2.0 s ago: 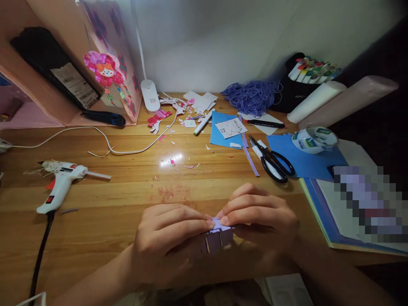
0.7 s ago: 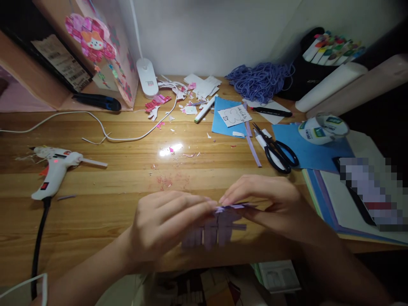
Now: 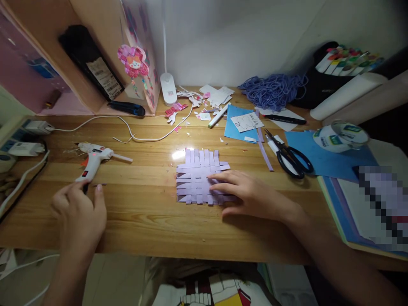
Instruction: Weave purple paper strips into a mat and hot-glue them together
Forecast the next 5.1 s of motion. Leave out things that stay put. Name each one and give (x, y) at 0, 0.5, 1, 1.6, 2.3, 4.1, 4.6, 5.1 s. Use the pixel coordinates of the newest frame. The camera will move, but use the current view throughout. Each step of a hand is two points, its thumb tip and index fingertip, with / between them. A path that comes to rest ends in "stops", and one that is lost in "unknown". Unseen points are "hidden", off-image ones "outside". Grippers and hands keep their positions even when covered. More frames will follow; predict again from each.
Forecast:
woven purple paper mat: (201, 178) (200, 170) (200, 170) (203, 167) stops
white hot glue gun: (94, 158) (91, 160) (257, 194) (286, 198) (244, 204) (252, 206) (264, 228) (258, 221)
left hand: (105, 183)/(92, 179) (98, 176)/(86, 181) (225, 229)/(228, 222) (201, 190)/(199, 192) (198, 178)/(198, 182) (201, 187)/(201, 191) (209, 180)/(206, 181) (211, 182)/(209, 186)
right hand: (222, 211)/(212, 193) (226, 200)/(215, 197) (237, 220)/(224, 197) (258, 217)/(249, 217) (242, 231)/(236, 247) (247, 220)/(229, 221) (264, 250)/(240, 251) (252, 235)/(239, 242)

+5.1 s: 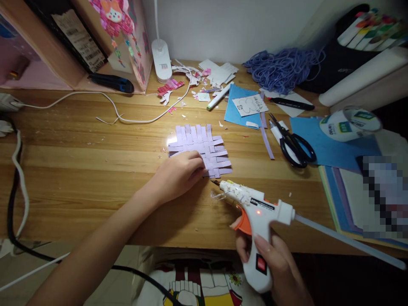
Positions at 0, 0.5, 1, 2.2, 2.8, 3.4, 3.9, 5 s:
woven purple paper mat: (198, 151) (198, 150) (198, 150) (200, 148) (200, 149) (197, 154) (197, 153) (189, 165)
white hot glue gun: (256, 212) (245, 199) (247, 200) (285, 213) (278, 213) (246, 210) (240, 210) hidden
left hand: (206, 170)/(204, 173) (205, 168)/(203, 170) (206, 174)/(206, 175) (219, 176)/(216, 169) (212, 176)/(211, 169) (183, 177)/(182, 177) (184, 177)/(182, 179) (156, 150)/(158, 151)
right hand: (249, 227)/(233, 233) (239, 211)/(229, 218) (239, 212)/(230, 223) (275, 224)/(249, 215) (272, 229)/(243, 220) (241, 228)/(225, 228) (234, 226)/(226, 248) unknown

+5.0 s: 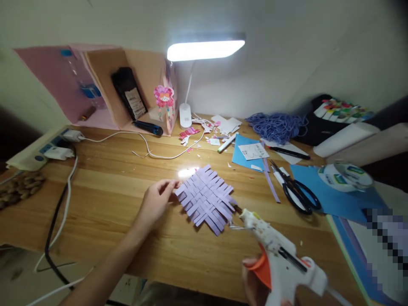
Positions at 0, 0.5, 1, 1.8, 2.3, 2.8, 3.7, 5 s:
woven purple paper mat: (206, 199) (210, 201) (210, 201) (212, 196) (203, 196) (202, 190) (201, 193) (194, 194)
white hot glue gun: hidden (191, 217) (171, 215) (327, 269) (333, 276) (287, 256) (273, 260) (311, 269)
left hand: (182, 183)/(180, 184) (171, 230)/(176, 214) (144, 249)/(159, 227) (189, 185)/(188, 185) (195, 220)/(201, 203) (211, 213)/(213, 208) (212, 231)/(212, 216) (177, 166)/(167, 175)

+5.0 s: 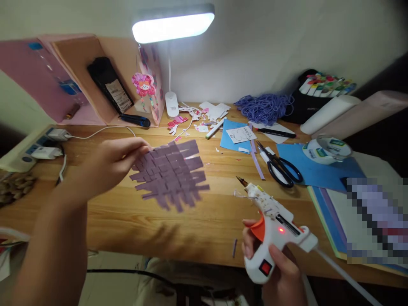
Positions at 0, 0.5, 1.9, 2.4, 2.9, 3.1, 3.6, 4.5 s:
woven purple paper mat: (169, 174) (190, 196) (174, 185) (174, 185) (174, 185) (174, 185) (175, 185) (164, 190)
white hot glue gun: (278, 229) (262, 215) (237, 212) (234, 214) (232, 216) (230, 215) (238, 210) (196, 208)
left hand: (153, 151)/(147, 161) (202, 169)/(202, 163) (193, 203)/(186, 206) (191, 202)/(189, 208) (188, 200)/(187, 206) (189, 199)/(187, 205) (190, 202)/(188, 205) (184, 246)/(185, 223)
right hand: (267, 237)/(246, 223) (257, 224)/(240, 217) (235, 227)/(224, 223) (234, 231)/(223, 232) (232, 236)/(222, 242) (230, 234)/(221, 244) (241, 229)/(229, 231) (184, 226)/(176, 212)

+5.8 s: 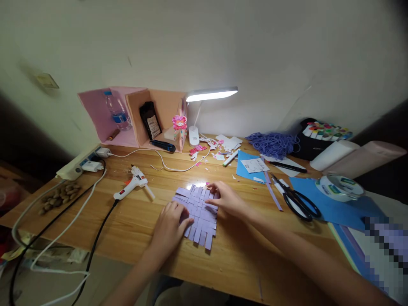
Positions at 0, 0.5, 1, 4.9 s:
woven purple paper mat: (196, 214) (193, 223) (194, 221) (193, 219)
left hand: (192, 219)/(189, 220) (176, 199)/(168, 193) (183, 212)/(172, 192) unknown
right hand: (205, 202)/(206, 188) (208, 213)/(206, 205) (203, 202)/(207, 205) unknown

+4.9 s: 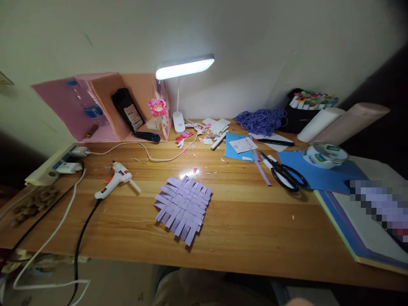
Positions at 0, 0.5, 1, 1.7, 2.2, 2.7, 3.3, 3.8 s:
woven purple paper mat: (184, 208) (184, 208) (195, 216) (221, 187) (218, 191) (219, 209) (217, 225) (222, 223)

